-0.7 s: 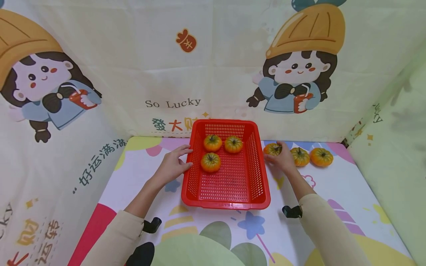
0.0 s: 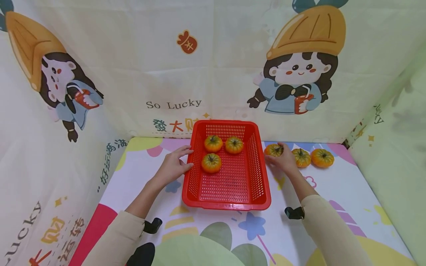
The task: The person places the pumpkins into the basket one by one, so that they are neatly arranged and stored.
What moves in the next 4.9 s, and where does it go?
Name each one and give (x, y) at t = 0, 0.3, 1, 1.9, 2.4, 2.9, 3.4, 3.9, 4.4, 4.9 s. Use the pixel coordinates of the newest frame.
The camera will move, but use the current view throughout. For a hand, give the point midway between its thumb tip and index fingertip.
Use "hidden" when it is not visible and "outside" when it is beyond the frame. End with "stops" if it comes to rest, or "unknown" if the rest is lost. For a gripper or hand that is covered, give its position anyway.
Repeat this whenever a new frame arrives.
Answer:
small orange pumpkin: (274, 152) (276, 149) (278, 141) (251, 148) (237, 154) (234, 159) (233, 164) stops
right hand: (275, 149) (277, 147) (277, 138) (248, 149) (235, 155) (232, 161) (231, 166) (230, 167) (230, 166) (231, 163)

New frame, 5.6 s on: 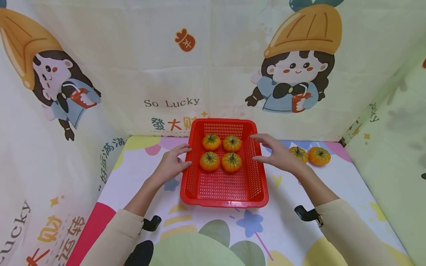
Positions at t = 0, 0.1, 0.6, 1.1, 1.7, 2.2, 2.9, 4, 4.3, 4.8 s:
small orange pumpkin: (298, 155) (298, 155) (298, 155) (298, 155) (295, 155) (296, 156) (295, 155) (267, 152) (255, 155) (236, 166)
right hand: (252, 149) (259, 147) (293, 144) (299, 149) (297, 151) (297, 154) (295, 153) (266, 152) (254, 156) (233, 167)

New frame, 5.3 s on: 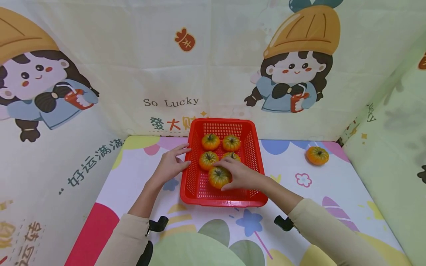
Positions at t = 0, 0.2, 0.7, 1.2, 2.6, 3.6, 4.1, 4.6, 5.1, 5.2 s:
small orange pumpkin: (220, 177) (217, 179) (210, 185) stops
right hand: (216, 179) (212, 181) (207, 188) (205, 188) (204, 188) (254, 159) (294, 150) (325, 148) stops

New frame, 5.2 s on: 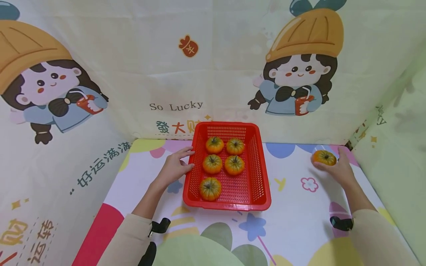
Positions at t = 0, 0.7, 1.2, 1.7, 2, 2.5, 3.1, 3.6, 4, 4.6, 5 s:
small orange pumpkin: (324, 159) (323, 159) (324, 160) (323, 161) (318, 160) (305, 158) (281, 158) (264, 162) (252, 170) (240, 181) (236, 187)
right hand: (332, 155) (329, 158) (330, 159) (326, 160) (321, 159) (306, 158) (280, 161) (263, 165) (249, 174) (237, 185) (234, 192)

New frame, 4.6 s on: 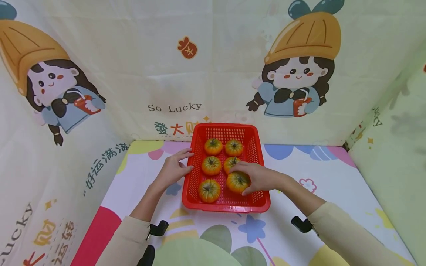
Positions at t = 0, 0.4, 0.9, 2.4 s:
small orange pumpkin: (238, 182) (234, 187) (234, 191) (235, 191)
right hand: (236, 185) (232, 193) (232, 196) (235, 184)

